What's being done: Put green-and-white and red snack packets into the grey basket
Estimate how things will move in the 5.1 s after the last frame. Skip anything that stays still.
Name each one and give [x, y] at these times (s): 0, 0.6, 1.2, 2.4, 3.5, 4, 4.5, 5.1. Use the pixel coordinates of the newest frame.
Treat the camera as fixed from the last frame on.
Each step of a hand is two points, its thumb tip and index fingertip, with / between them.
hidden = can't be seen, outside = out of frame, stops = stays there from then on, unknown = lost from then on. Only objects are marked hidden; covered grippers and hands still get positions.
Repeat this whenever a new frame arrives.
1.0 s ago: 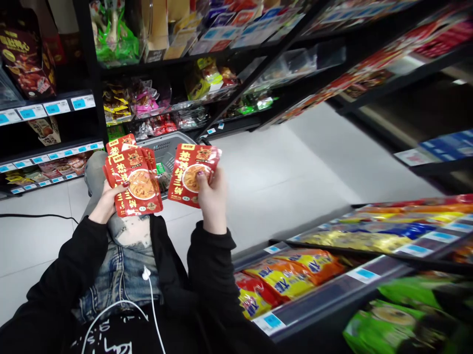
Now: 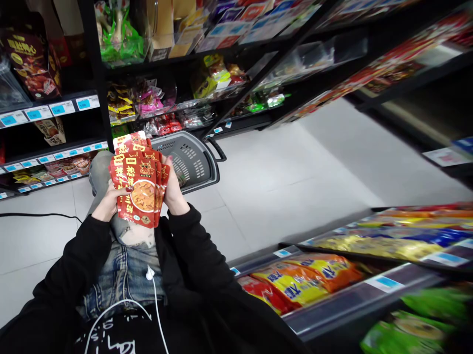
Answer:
stack of red snack packets: [138, 180] [131, 173] [126, 172] [134, 182] [130, 177] [132, 177] [133, 178] [126, 172]
red snack packet: hidden hidden hidden [135, 197] [197, 174] [160, 160] hidden hidden
red snack packet: hidden hidden hidden hidden [142, 196] [135, 203] [137, 204] [176, 182]
left hand: [132, 190]/[126, 177] [134, 185]/[125, 172] [129, 187]/[122, 175] [124, 190]/[124, 180] [124, 181]/[122, 175] [124, 182]/[124, 175] [127, 183]/[124, 176] [123, 180]/[120, 173]

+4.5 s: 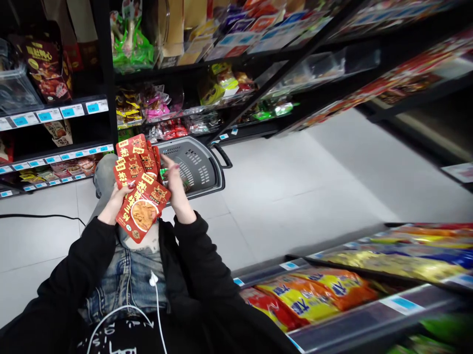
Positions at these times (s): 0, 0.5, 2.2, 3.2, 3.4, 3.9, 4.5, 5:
stack of red snack packets: [140, 182] [133, 175] [126, 179] [120, 176] [120, 176] [125, 178] [126, 178] [121, 175]
red snack packet: [143, 207] [184, 188] hidden hidden hidden hidden hidden hidden
left hand: [134, 186]/[131, 179] [130, 183]/[127, 176] [121, 184]/[111, 166] [117, 181]/[103, 165] [118, 181]/[109, 169] [123, 184]/[113, 172] [123, 183]/[113, 172] [119, 178]/[110, 167]
right hand: [179, 168]/[162, 168] [196, 182]/[196, 178] [126, 186]/[141, 161] [158, 182]/[170, 179] [182, 167]/[192, 165] [154, 167]/[139, 166] [128, 195]/[144, 172] [147, 190]/[155, 184]

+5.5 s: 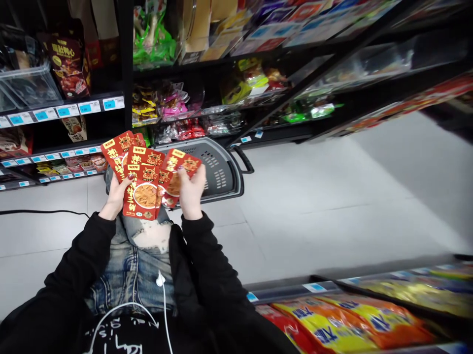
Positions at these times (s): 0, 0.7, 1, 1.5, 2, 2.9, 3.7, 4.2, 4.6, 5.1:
left hand: [132, 176]/[126, 167] [136, 178]/[129, 165] [136, 179]/[128, 169] [132, 175]/[126, 163] [138, 181]/[129, 168] [140, 184]/[134, 171] [134, 177]/[128, 165] [134, 179]/[131, 170] [135, 180]/[133, 172] [130, 175]/[132, 168]
right hand: [183, 167]/[189, 165] [146, 177]/[146, 169] [145, 178]/[159, 164] [151, 185]/[158, 177] [185, 178]/[192, 178] [180, 166]/[147, 165] [169, 182]/[179, 175] [167, 166]/[170, 163] [168, 176]/[147, 160] [148, 179]/[154, 168]

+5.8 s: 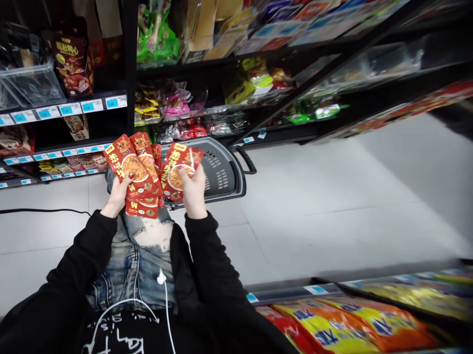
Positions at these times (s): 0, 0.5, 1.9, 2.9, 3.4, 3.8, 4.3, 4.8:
red snack packet: hidden hidden hidden hidden [143, 174] [148, 174] [211, 162] [196, 164]

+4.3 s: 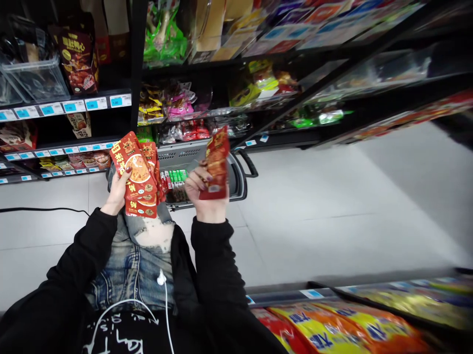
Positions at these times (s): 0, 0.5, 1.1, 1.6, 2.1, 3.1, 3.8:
red snack packet: [215, 164] [200, 165] hidden hidden hidden hidden hidden
right hand: [203, 166]/[205, 167] [210, 164]/[209, 173] [162, 171]/[153, 173] [139, 178]/[156, 164] [206, 166]/[208, 173] [163, 171]/[158, 174] [154, 175]/[155, 170]

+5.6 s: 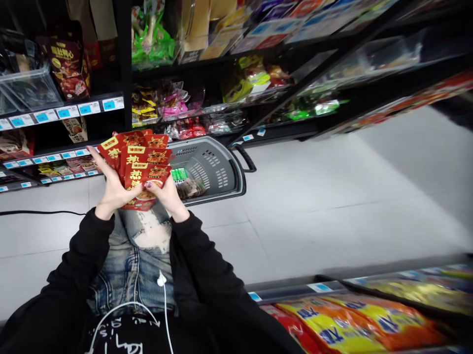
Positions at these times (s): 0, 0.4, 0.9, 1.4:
stack of red snack packets: [138, 167] [146, 182] [128, 165] [131, 146]
left hand: [145, 181]/[104, 143] [146, 199]/[127, 165] [140, 193]/[135, 176] [132, 171]/[131, 160]
right hand: [146, 183]/[148, 162] [148, 198]/[149, 170] [145, 169]/[143, 161] [144, 156]/[153, 153]

